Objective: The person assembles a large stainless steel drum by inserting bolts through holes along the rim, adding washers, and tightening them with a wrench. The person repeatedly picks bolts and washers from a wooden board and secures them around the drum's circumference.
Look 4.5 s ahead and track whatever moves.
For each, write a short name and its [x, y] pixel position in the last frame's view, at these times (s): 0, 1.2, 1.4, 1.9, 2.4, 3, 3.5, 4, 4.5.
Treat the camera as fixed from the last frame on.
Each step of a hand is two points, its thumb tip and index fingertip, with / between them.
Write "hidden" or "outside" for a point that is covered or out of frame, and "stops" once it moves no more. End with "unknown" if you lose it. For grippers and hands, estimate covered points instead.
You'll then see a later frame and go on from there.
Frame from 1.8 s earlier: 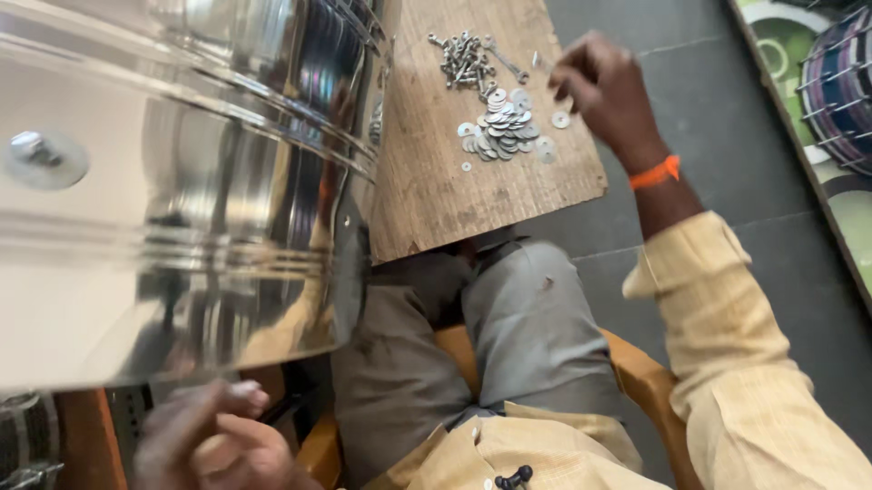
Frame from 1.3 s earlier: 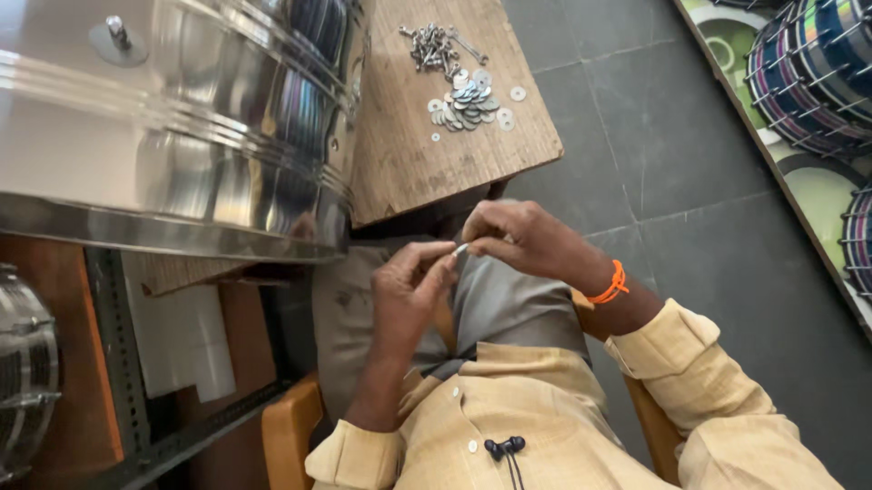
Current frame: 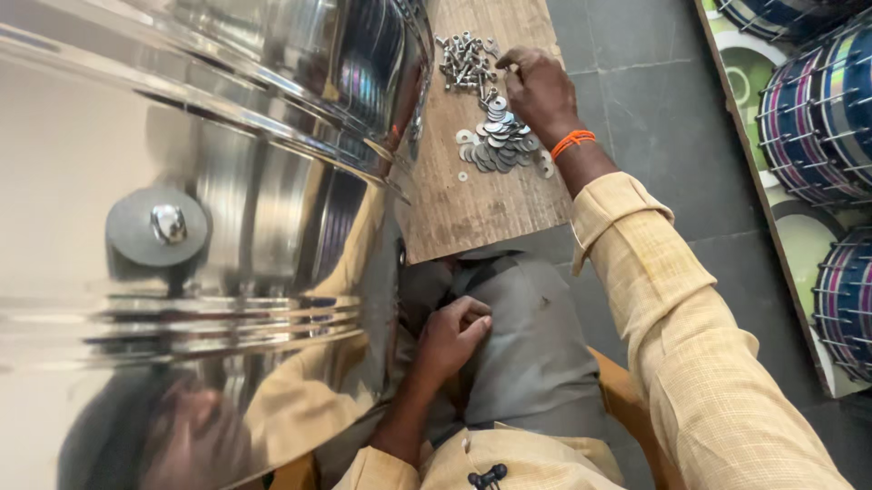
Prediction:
steel eye bolt: [512, 68] [499, 352] [486, 368] [468, 333] [475, 340] [490, 342] [497, 367] [489, 352] [482, 339]
small steel nut: hidden hidden hidden [457, 324] [464, 335] [473, 352] [475, 350] [477, 348] [475, 339]
left hand: [487, 321]/[486, 312] [481, 324]/[483, 295] [476, 336]/[483, 315] [453, 326]/[455, 306] [472, 348]/[467, 332] [475, 359]/[469, 344] [500, 391]/[495, 372] [472, 343]/[472, 356] [479, 344]/[473, 336]
right hand: [510, 74]/[502, 63] [494, 333]/[498, 330] [487, 348]/[489, 344] [480, 335]/[477, 334] [491, 337]/[486, 340] [520, 332]/[499, 343] [509, 344]/[507, 377] [488, 361]/[494, 345] [496, 338]/[494, 333]

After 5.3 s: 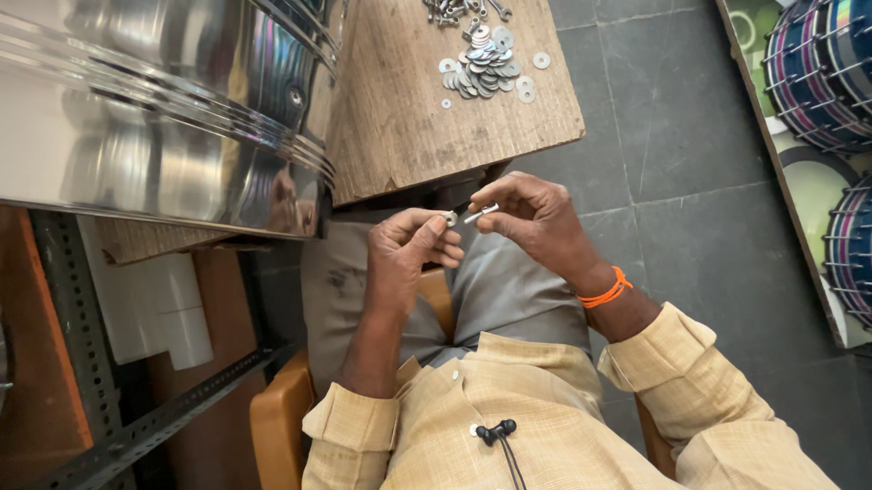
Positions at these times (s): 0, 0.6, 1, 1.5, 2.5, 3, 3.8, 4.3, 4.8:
steel eye bolt: [481, 212] [461, 222] [535, 44] [437, 187] [442, 191] [445, 193] [451, 199] [453, 205] outside
small steel nut: [450, 218] [454, 222] [457, 225] [452, 217] [442, 199] [445, 202] hidden hidden hidden
left hand: [438, 218]/[448, 219] [458, 222]/[459, 229] [458, 224]/[457, 229] [441, 210]/[445, 195] [436, 199]/[444, 194] [447, 208]/[445, 192] [454, 211]/[453, 202] [458, 217]/[454, 202] [461, 225]/[456, 206]
right hand: [484, 219]/[479, 201] [469, 230]/[458, 217] [539, 35]/[534, 33] [452, 199]/[443, 190] [451, 197]/[448, 185] [453, 204]/[455, 193] [454, 209]/[469, 201] [452, 212]/[465, 204] outside

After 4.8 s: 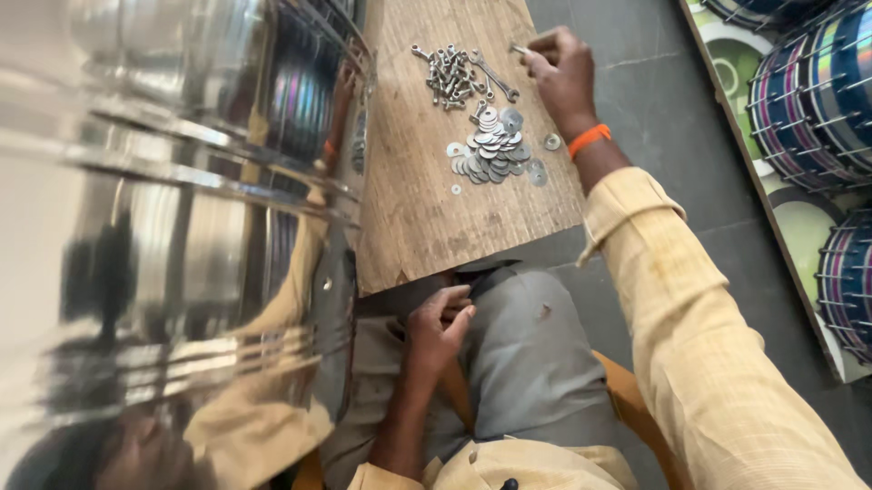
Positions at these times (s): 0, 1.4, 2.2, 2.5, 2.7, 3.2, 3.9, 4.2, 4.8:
steel eye bolt: [522, 50] [500, 76] [500, 76] [500, 76] [500, 76] [500, 76] [500, 76] hidden hidden
steel eye bolt: hidden [484, 335] [478, 347] [476, 346] [477, 338] [475, 327] [472, 320] [503, 282] [554, 164]
small steel nut: hidden hidden [465, 347] [466, 344] [471, 341] [467, 328] [466, 319] hidden hidden
left hand: [471, 307]/[465, 287] [484, 348]/[481, 327] [469, 357]/[471, 340] [469, 350]/[474, 339] [470, 346]/[473, 332] [471, 336]/[476, 327] [470, 327]/[473, 314] [436, 311]/[450, 310] [453, 310]/[456, 307]
right hand: [526, 53]/[529, 46] [489, 329]/[489, 327] [490, 354]/[489, 342] [491, 354]/[492, 343] [485, 327]/[488, 332] [485, 329]/[486, 324] [486, 317]/[484, 310] [517, 286]/[517, 281] [533, 173]/[545, 164]

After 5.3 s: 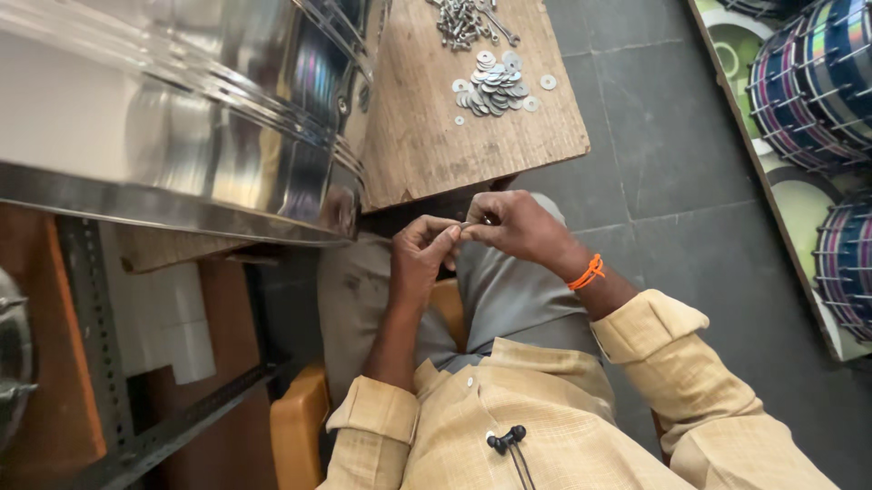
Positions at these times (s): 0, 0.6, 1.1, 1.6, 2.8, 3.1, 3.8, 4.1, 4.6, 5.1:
steel eye bolt: [467, 226] [453, 218] [434, 225] [432, 225] [356, 112] [359, 118] [365, 112] [365, 117] [376, 141] [382, 141]
small steel nut: hidden hidden hidden [389, 257] [289, 313] [262, 244] hidden hidden hidden hidden
flat metal washer: [458, 227] [420, 220] [422, 221] [419, 221] [360, 109] [350, 116] [356, 111] [357, 116] [369, 138] [374, 138]
left hand: [454, 227]/[458, 228] [411, 225]/[414, 229] [414, 228]/[418, 233] [413, 230]/[414, 236] [287, 321]/[285, 296] [250, 248]/[253, 234] [357, 123]/[356, 113] [351, 129]/[349, 120] [346, 165]/[359, 139] [359, 147]/[363, 132]
right hand: [470, 232]/[475, 224] [454, 221]/[455, 212] [444, 230]/[448, 218] [444, 229]/[448, 219] [380, 115]/[377, 101] [372, 121]/[373, 107] [368, 123]/[373, 106] [372, 129]/[376, 112] [386, 154]/[390, 133] [385, 155]/[406, 146]

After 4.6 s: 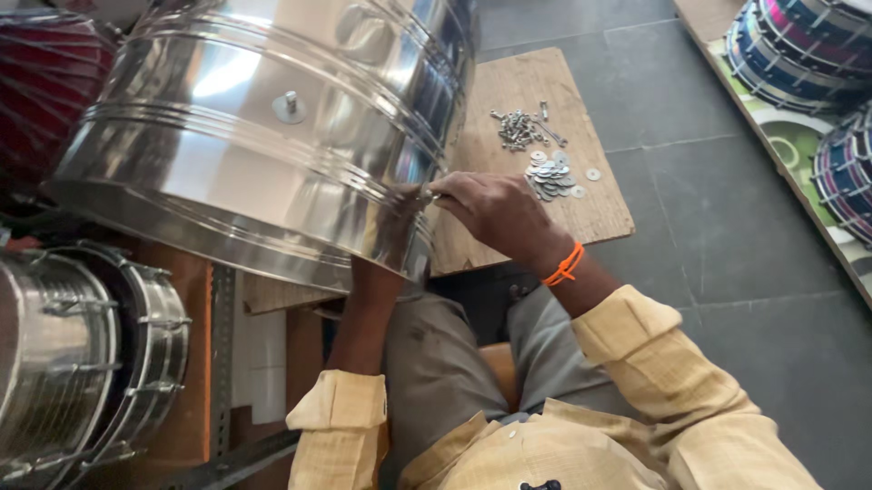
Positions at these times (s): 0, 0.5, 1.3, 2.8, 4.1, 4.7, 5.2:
steel eye bolt: [429, 195] [434, 196] [430, 198] [450, 207] [454, 198] stops
flat metal washer: [425, 195] [428, 197] hidden hidden [449, 200] stops
left hand: [408, 214]/[418, 197] [418, 203]/[422, 193] [406, 213]/[417, 187] [435, 234]/[437, 209] [434, 205]/[430, 193] [441, 204]/[430, 187] [438, 202]/[440, 187]
right hand: [436, 204]/[439, 190] [435, 206]/[452, 200] [433, 197]/[451, 221] [452, 212]/[468, 217] [465, 202]/[469, 195] stops

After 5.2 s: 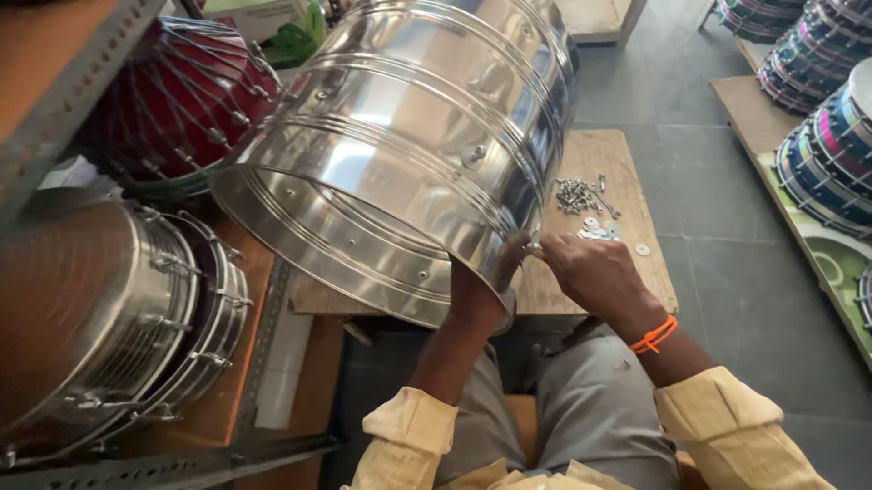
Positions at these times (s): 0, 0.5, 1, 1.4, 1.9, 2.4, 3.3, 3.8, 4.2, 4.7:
steel eye bolt: [533, 246] [532, 246] [530, 245] [530, 244] [530, 245] [526, 245] [532, 238] [533, 233] [538, 228] [525, 226]
flat metal washer: [529, 245] [527, 244] [527, 243] [526, 244] [527, 244] [521, 244] [527, 236] [529, 232] [532, 226] [521, 225]
left hand: [515, 244]/[520, 230] [512, 256]/[523, 235] [512, 249]/[514, 232] [508, 249]/[516, 231] [476, 260]/[497, 238] [520, 297]/[526, 251] [514, 292]/[520, 231] [512, 287]/[528, 229] [511, 283]/[523, 226] [507, 283]/[520, 227]
right hand: [540, 250]/[552, 247] [539, 249]/[553, 246] [533, 249]/[549, 244] [535, 252]/[551, 247] [529, 252]/[550, 250] [523, 251]/[544, 249] [537, 234]/[533, 256] [535, 237]/[549, 233] [544, 239]/[548, 224] [525, 232]/[540, 226]

